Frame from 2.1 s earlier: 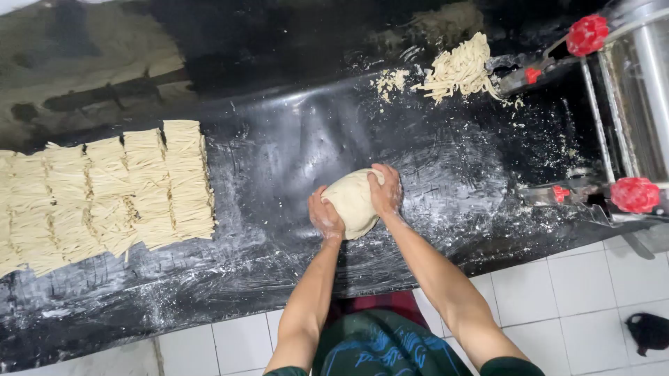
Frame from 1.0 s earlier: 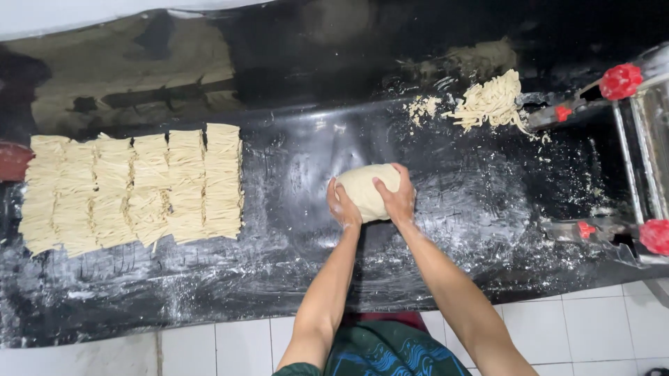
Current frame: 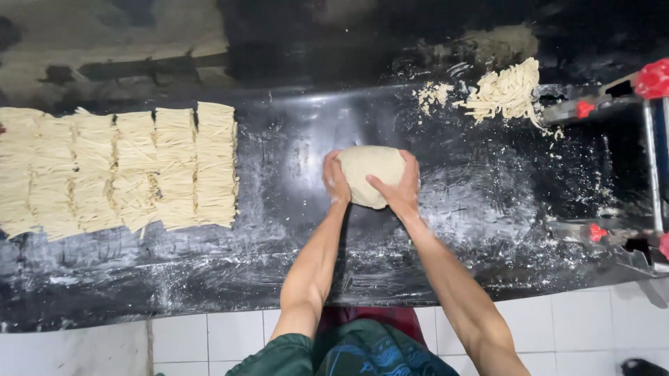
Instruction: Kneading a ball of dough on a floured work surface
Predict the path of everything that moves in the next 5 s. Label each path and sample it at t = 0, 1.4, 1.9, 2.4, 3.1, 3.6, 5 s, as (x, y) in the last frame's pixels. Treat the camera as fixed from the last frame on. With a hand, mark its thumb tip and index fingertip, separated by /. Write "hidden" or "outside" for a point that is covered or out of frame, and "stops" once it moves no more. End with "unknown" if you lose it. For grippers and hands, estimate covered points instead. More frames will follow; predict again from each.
ball of pale dough: (371, 174) (369, 191) (363, 169) (366, 174) (360, 203) (369, 195) (364, 199)
left hand: (337, 161)/(342, 153) (358, 173)/(361, 167) (338, 124)/(341, 141) (336, 141)/(339, 148) (376, 228)/(347, 178) (388, 200)/(371, 164) (376, 195)/(354, 182)
right hand: (368, 179)/(400, 151) (384, 172)/(379, 169) (388, 123)/(380, 136) (389, 133)/(381, 137) (366, 195)/(373, 175) (376, 158)/(373, 156) (378, 170)/(378, 157)

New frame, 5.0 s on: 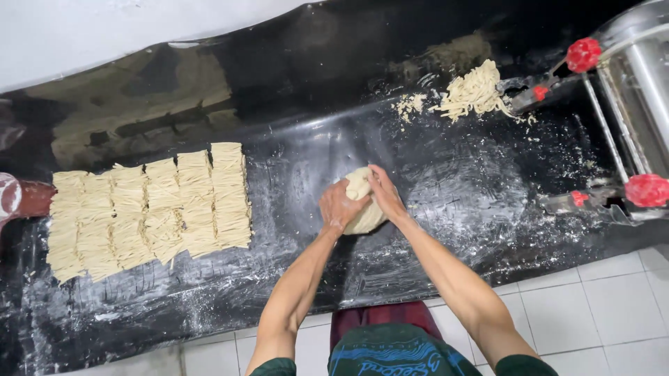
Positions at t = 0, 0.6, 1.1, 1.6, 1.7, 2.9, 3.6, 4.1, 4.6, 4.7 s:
ball of pale dough: (362, 201) (361, 205) (358, 194) (360, 186) (361, 187) (366, 201) (362, 205) (369, 221) (361, 211) (361, 209)
left hand: (371, 195)/(351, 188) (383, 227)/(368, 214) (373, 201)/(364, 195) (361, 171)/(342, 158) (362, 170)/(340, 154) (361, 184)/(355, 185) (347, 185)/(347, 187) (380, 247)/(361, 202) (369, 210)/(350, 184) (367, 203)/(348, 181)
right hand: (369, 173)/(368, 163) (370, 199)/(376, 188) (370, 172)/(369, 168) (368, 156)/(364, 157) (370, 158)/(363, 157) (377, 178)/(377, 181) (381, 182)/(380, 191) (373, 211)/(392, 195) (366, 183)/(370, 182) (364, 178)/(369, 180)

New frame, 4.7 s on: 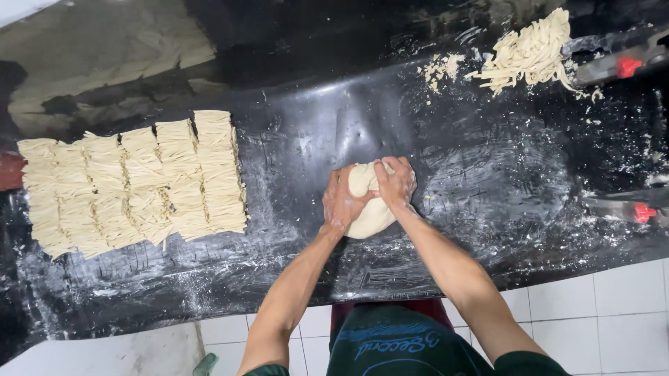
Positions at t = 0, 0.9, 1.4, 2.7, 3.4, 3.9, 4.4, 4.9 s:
ball of pale dough: (369, 200) (378, 211) (389, 215) (370, 181) (368, 208) (366, 196) (361, 173) (356, 169)
left hand: (377, 195)/(356, 167) (384, 229)/(350, 189) (399, 214)/(376, 190) (342, 150)/(345, 154) (354, 181)/(335, 175) (339, 175)/(337, 164) (329, 134)/(329, 133) (318, 127)/(321, 126)
right hand: (375, 161)/(381, 162) (362, 202)/(380, 206) (389, 198)/(387, 189) (378, 141)/(374, 145) (375, 220)/(368, 217) (365, 184)/(376, 165) (331, 147)/(341, 137) (342, 131)/(349, 130)

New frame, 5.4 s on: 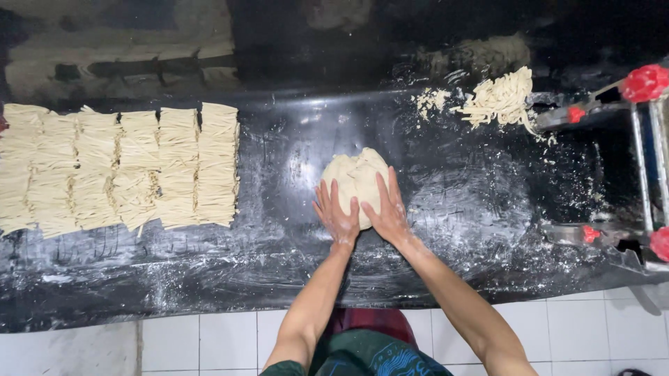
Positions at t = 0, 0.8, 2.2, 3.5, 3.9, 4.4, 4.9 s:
ball of pale dough: (358, 185) (349, 152) (368, 174) (373, 144) (371, 181) (370, 176) (371, 146)
left hand: (357, 197)/(335, 181) (325, 123)/(333, 123) (371, 178)/(349, 159) (364, 110)/(360, 111) (382, 164)/(375, 145) (389, 184)/(369, 153) (377, 131)/(372, 111)
right hand: (360, 204)/(376, 173) (349, 123)/(352, 120) (374, 200)/(386, 179) (394, 134)/(395, 125) (374, 209)/(387, 198) (380, 208)/(391, 190) (374, 136)/(386, 118)

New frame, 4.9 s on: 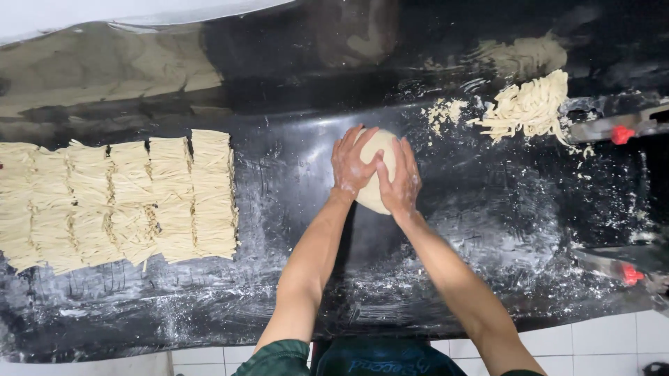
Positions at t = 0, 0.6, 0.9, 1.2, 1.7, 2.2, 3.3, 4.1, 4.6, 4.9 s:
ball of pale dough: (376, 171) (381, 148) (379, 178) (377, 217) (372, 213) (371, 173) (367, 242) (357, 174) (357, 213) (353, 238)
left hand: (383, 152)/(377, 130) (356, 111)/(355, 109) (362, 154)/(365, 141) (373, 191)/(377, 190) (383, 227)/(359, 201) (365, 151)/(363, 140) (351, 235)/(335, 221) (357, 136)/(351, 138) (368, 219)/(368, 193) (364, 279)/(349, 242)
right hand: (380, 162)/(393, 141) (410, 129)/(412, 108) (407, 187)/(407, 170) (392, 245)/(400, 226) (376, 214)/(386, 191) (375, 137)/(375, 134) (387, 254)/(402, 242) (360, 136)/(357, 133) (388, 211)/(388, 193) (367, 273)/(365, 260)

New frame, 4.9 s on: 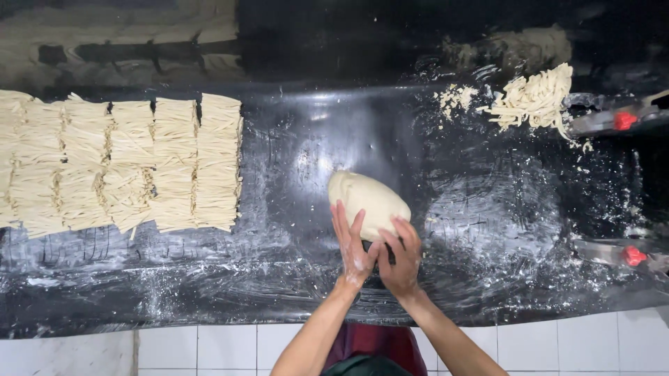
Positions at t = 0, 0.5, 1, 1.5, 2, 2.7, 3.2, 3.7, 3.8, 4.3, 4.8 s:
ball of pale dough: (369, 206) (359, 179) (370, 148) (390, 204) (397, 182) (395, 151) (385, 208) (375, 157) (374, 151) (389, 169) (404, 184)
left hand: (380, 246)/(363, 210) (354, 175)/(359, 153) (355, 109)/(348, 109) (394, 212)/(370, 179) (384, 176)/(374, 152) (409, 151)/(402, 127) (380, 221)/(350, 192) (353, 127)/(350, 119) (350, 119)/(349, 116) (394, 192)/(366, 162) (414, 188)/(385, 150)
right hand: (381, 242)/(380, 229) (348, 204)/(355, 177) (391, 117)/(382, 112) (417, 213)/(421, 212) (382, 211)/(405, 180) (411, 132)/(420, 126) (390, 256)/(391, 241) (379, 137)/(380, 127) (385, 122)/(380, 120) (422, 184)/(419, 175) (385, 221)/(414, 171)

